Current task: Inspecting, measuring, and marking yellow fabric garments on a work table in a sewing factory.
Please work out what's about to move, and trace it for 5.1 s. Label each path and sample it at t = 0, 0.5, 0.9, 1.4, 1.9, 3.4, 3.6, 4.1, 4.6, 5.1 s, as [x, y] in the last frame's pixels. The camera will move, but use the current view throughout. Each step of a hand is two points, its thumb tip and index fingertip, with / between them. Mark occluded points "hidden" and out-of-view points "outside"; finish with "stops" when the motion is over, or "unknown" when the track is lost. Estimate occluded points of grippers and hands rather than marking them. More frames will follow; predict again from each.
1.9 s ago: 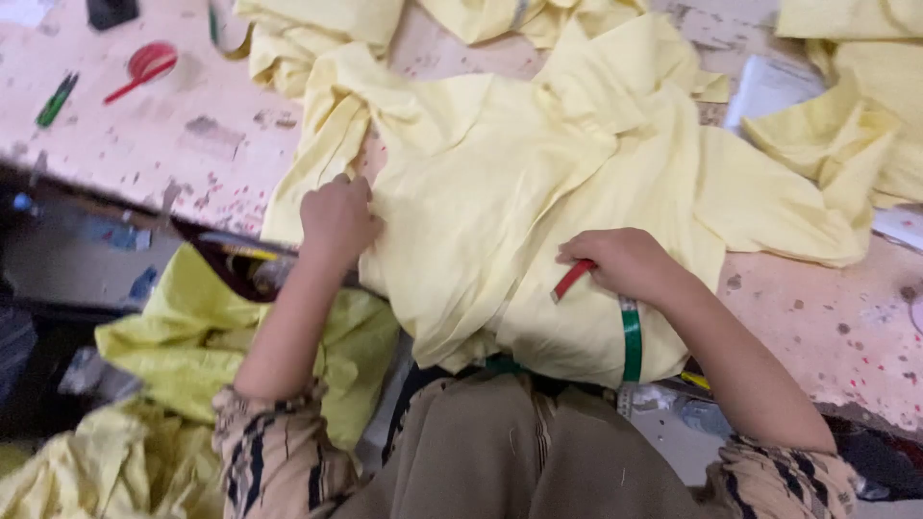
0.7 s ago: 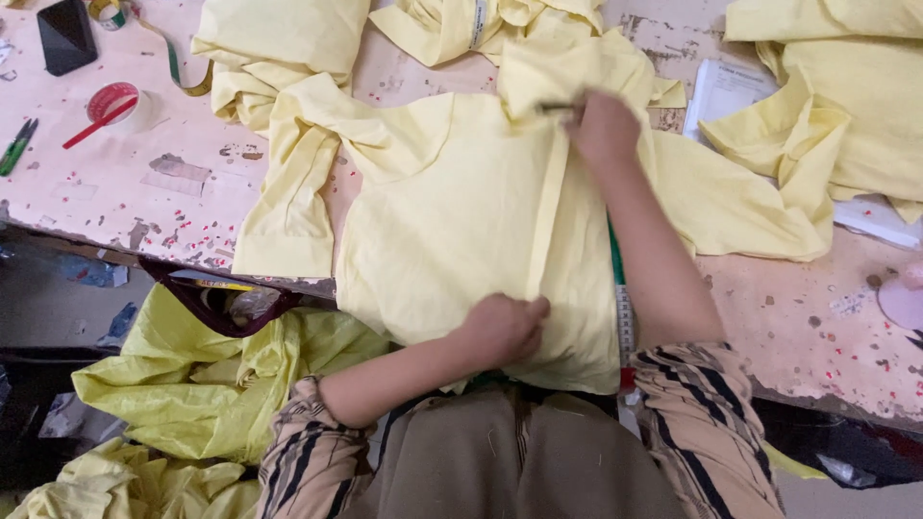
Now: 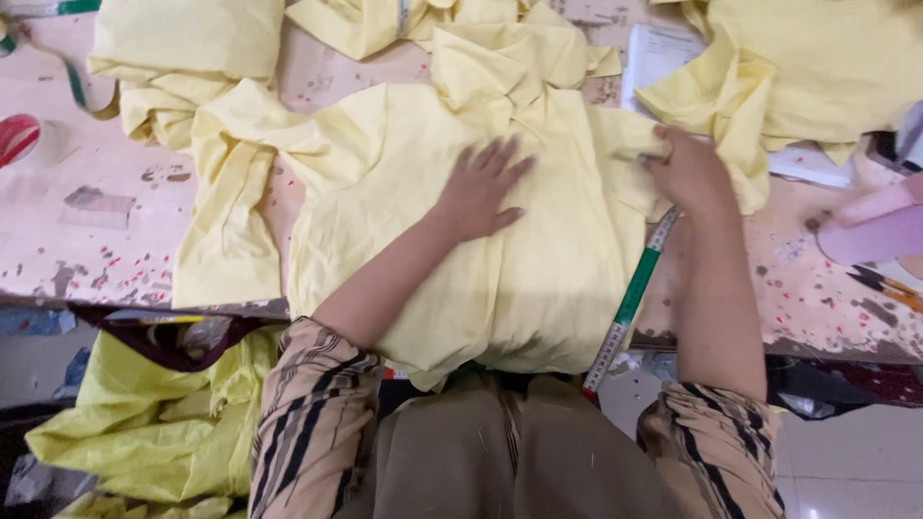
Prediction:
pale yellow collared shirt: [483, 238] [469, 222] [479, 215] [490, 200] [480, 209] [485, 222] [479, 221] [484, 220] [474, 210] [465, 218]
green, white and red measuring tape: [636, 288] [655, 277] [671, 271] [681, 269] [650, 276] [684, 188] [684, 183] [683, 185] [642, 232] [739, 236]
left hand: [521, 213]/[532, 159] [502, 103]/[525, 89] [506, 57]/[485, 19] [479, 42]/[507, 3] [526, 115]/[552, 84] [485, 199]/[469, 195] [476, 193]/[459, 189] [468, 198]/[460, 176] [518, 263]/[520, 205] [515, 265]/[515, 197]
right hand: [650, 163]/[659, 130] [641, 135]/[634, 115] [679, 123]/[681, 120] [727, 130]/[735, 95] [671, 119]/[673, 94] [627, 207]/[684, 166] [632, 204]/[700, 163] [643, 214]/[679, 200] [660, 233]/[643, 214] [728, 231]/[718, 254]

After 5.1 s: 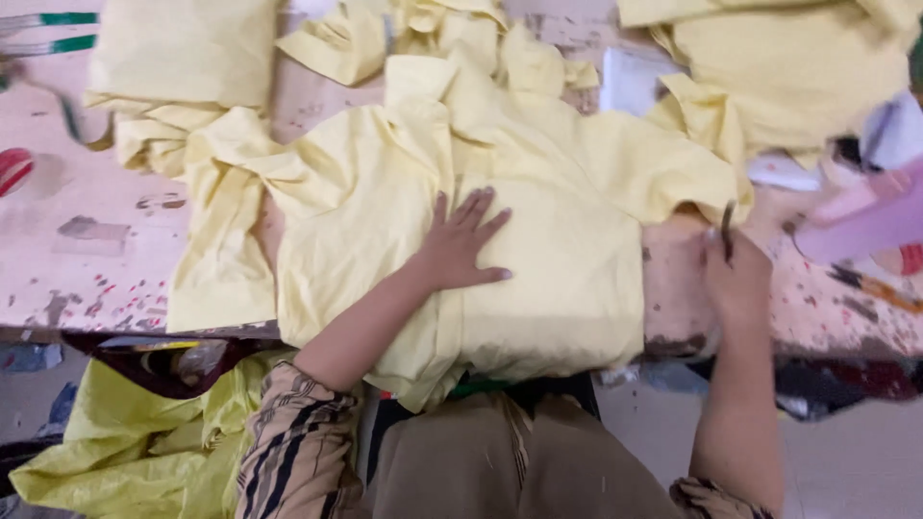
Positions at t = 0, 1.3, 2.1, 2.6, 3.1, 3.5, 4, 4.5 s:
green, white and red measuring tape: [725, 238] [668, 298] [663, 288] [658, 274] [652, 311] [646, 229] [621, 253] [475, 102]
left hand: [512, 274]/[509, 209] [469, 160]/[455, 152] [470, 159]/[458, 149] [467, 159]/[455, 149] [510, 275]/[503, 223] [498, 307]/[491, 249] [500, 305]/[493, 246] [497, 314]/[491, 256]
right hand: [715, 233]/[706, 256] [637, 194]/[661, 196] [640, 202]/[649, 206] [647, 276]/[639, 293] [623, 277]/[642, 245] [644, 231]/[646, 221] [556, 130]/[530, 132] [469, 115]/[469, 121]

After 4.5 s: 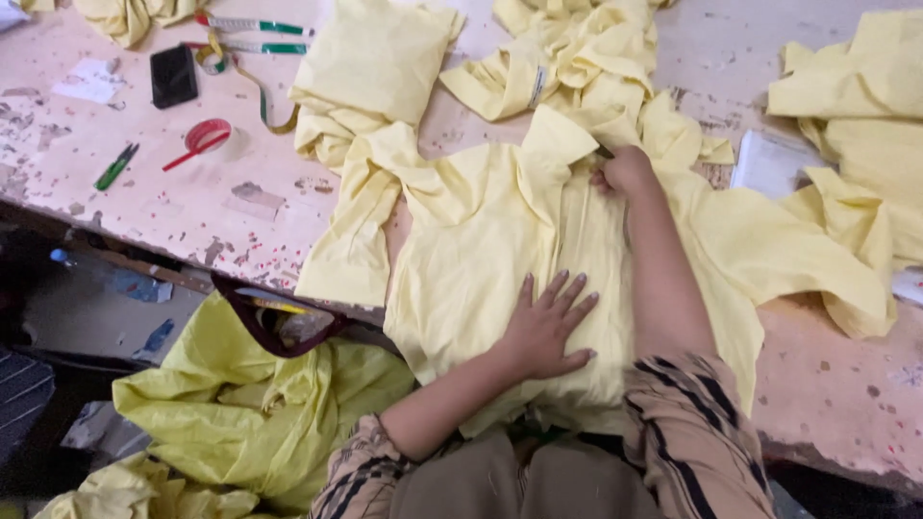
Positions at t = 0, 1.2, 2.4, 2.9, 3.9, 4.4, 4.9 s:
pale yellow collared shirt: [570, 259] [581, 263] [578, 281] [578, 280] [584, 265] [575, 268] [577, 273]
green, white and red measuring tape: [606, 154] [600, 170] [544, 233] [544, 233] [647, 176] [589, 223] [594, 218]
left hand: [590, 354]/[596, 297] [550, 347]/[556, 312] [443, 230]/[419, 231] [421, 258]/[405, 258] [530, 303]/[516, 283] [527, 382]/[525, 381] [556, 412]/[561, 403]
right hand: [598, 164]/[595, 170] [587, 176]/[594, 168] [551, 240]/[536, 210] [549, 240]/[537, 209] [644, 170]/[625, 160] [576, 229]/[596, 226] [586, 229]/[595, 231]

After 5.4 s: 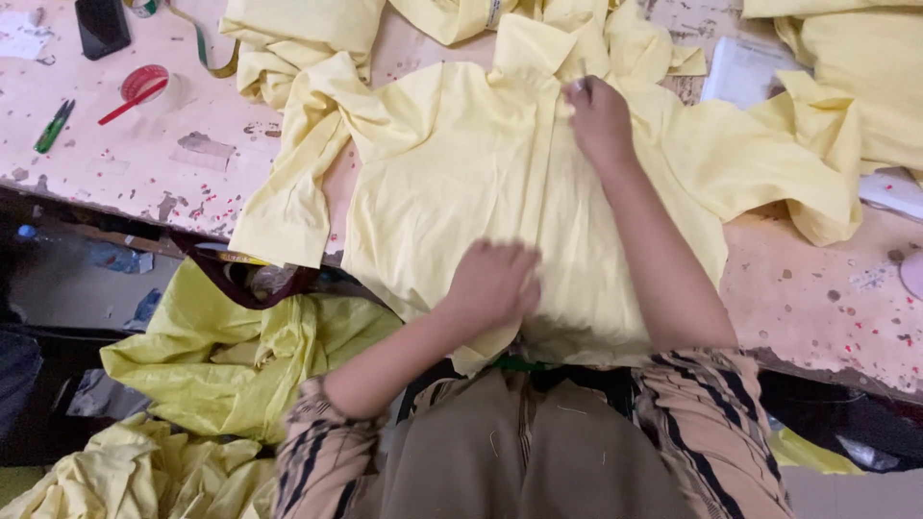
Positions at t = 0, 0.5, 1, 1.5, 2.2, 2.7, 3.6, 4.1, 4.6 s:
green, white and red measuring tape: [580, 87] [564, 184] [785, 342] [758, 282] [770, 283] [754, 237] [513, 170] stops
left hand: [541, 277]/[537, 256] [559, 270]/[543, 208] [570, 212]/[562, 158] [583, 218]/[569, 165] [590, 217]/[578, 163] [586, 220]/[579, 162] [371, 144]/[366, 146] [370, 173]/[362, 136] [393, 160]/[378, 173]
right hand: [578, 85]/[565, 92] [530, 102]/[539, 106] [805, 210]/[783, 248] [695, 216]/[728, 197] [744, 211]/[764, 199] [749, 235]/[740, 221] [525, 175]/[516, 156] stops

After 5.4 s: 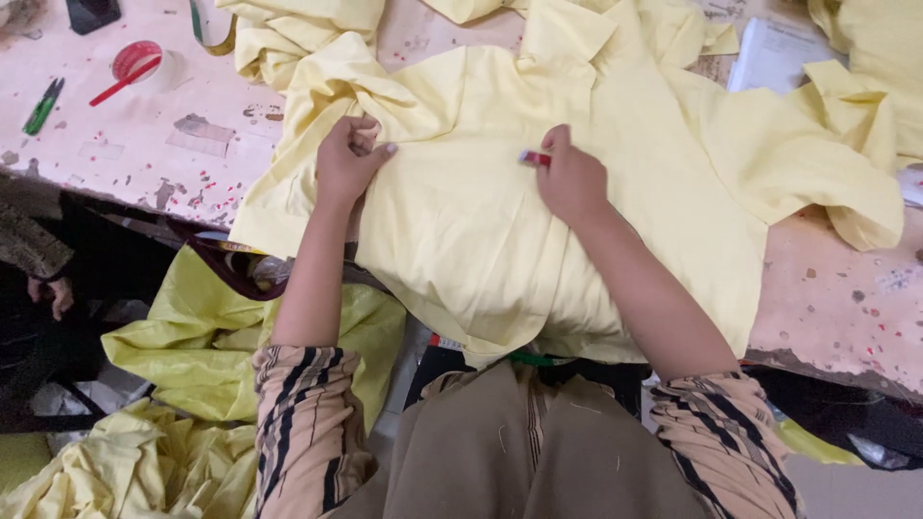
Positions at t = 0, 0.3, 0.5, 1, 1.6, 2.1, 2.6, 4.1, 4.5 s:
green, white and red measuring tape: [537, 159] [533, 159] [577, 130] [795, 301] [794, 292] [736, 284] [510, 149] [539, 132] [809, 343]
left hand: [391, 148]/[370, 125] [392, 153]/[377, 141] [463, 157]/[452, 113] [628, 234]/[631, 177] [628, 233]/[626, 174] [338, 146]/[338, 165] [369, 153]/[366, 162] [386, 148]/[381, 142] [512, 194]/[512, 154]
right hand: [544, 163]/[551, 149] [541, 164]/[548, 154] [577, 139]/[568, 147] [761, 223]/[773, 221] [753, 216]/[790, 200] [712, 148]/[691, 141] [513, 154]/[519, 148] [528, 135]/[521, 134] [821, 220]/[809, 239]

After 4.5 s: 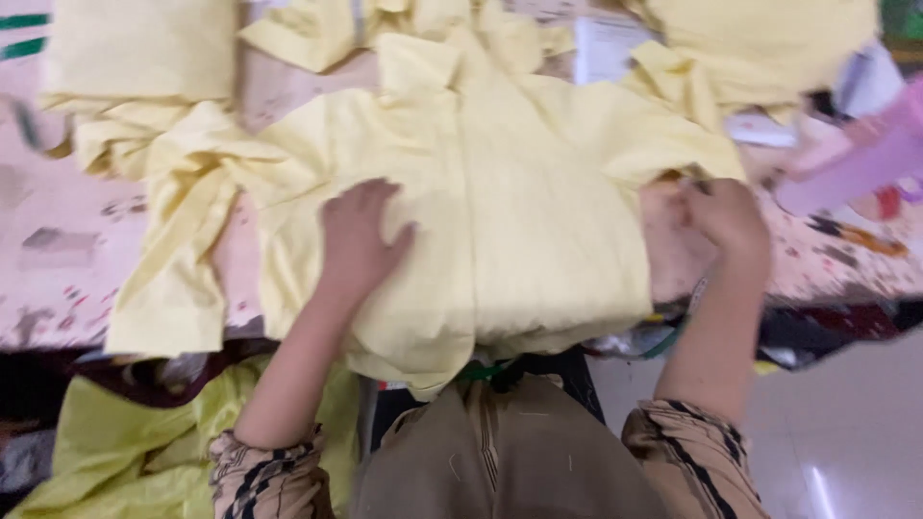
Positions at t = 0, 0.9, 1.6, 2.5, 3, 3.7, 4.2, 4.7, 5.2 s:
green, white and red measuring tape: [701, 288] [646, 186] [433, 131] [408, 166] [408, 165] [409, 167] [406, 159] [273, 218] [278, 217]
left hand: [408, 227]/[397, 189] [504, 252]/[495, 205] [281, 217]/[259, 216] [266, 222]/[241, 213] [252, 206]/[248, 207] [236, 224]/[231, 228] [293, 350]/[275, 346] [262, 355]/[272, 357] [258, 328]/[240, 348]
right hand: [677, 182]/[674, 200] [619, 184]/[651, 176] [428, 137]/[443, 139] [408, 171]/[422, 170] [409, 170]/[422, 170] [412, 172]/[425, 171] [410, 166]/[421, 165] [280, 225]/[286, 216] [281, 225]/[280, 213]

